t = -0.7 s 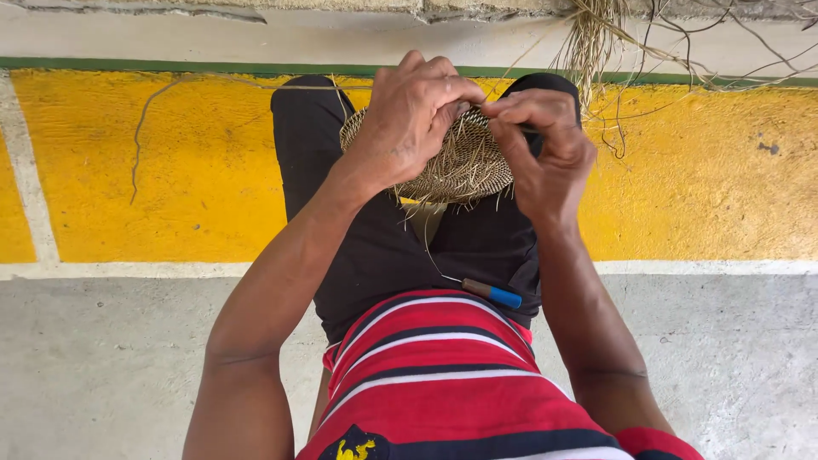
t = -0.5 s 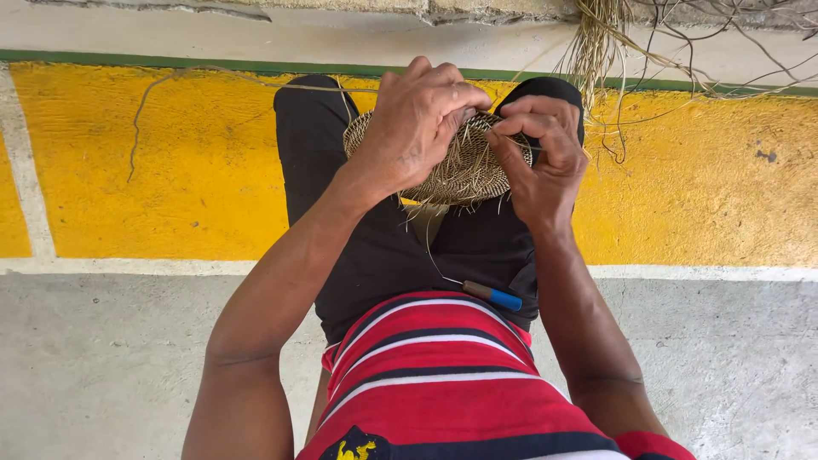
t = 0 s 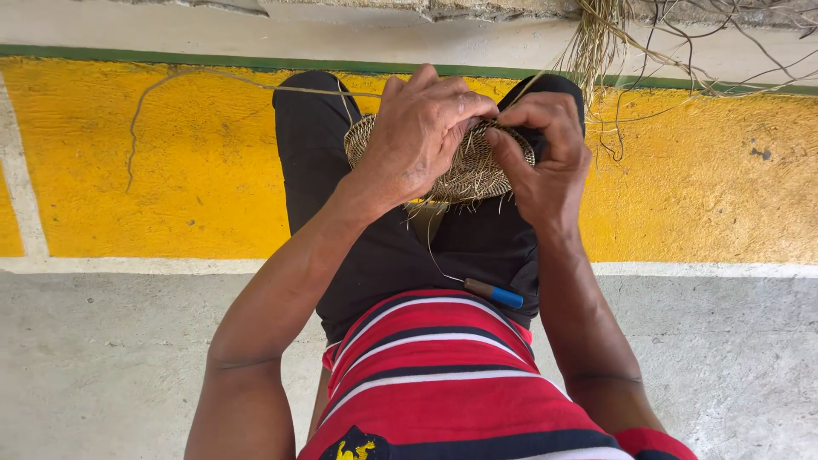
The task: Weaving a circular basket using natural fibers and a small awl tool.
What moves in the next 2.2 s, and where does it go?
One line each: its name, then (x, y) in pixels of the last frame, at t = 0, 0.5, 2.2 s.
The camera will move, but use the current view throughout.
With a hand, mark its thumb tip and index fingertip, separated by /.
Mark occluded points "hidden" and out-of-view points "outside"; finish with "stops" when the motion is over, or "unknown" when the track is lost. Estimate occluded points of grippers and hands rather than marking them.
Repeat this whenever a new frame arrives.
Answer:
long tan weaving fiber strand: (509, 107) (522, 153) (537, 58)
left hand: (464, 130)/(493, 111) (466, 130)/(492, 123) (453, 121)/(465, 116)
right hand: (489, 136)/(503, 126) (488, 121)/(482, 110) (541, 67)/(556, 42)

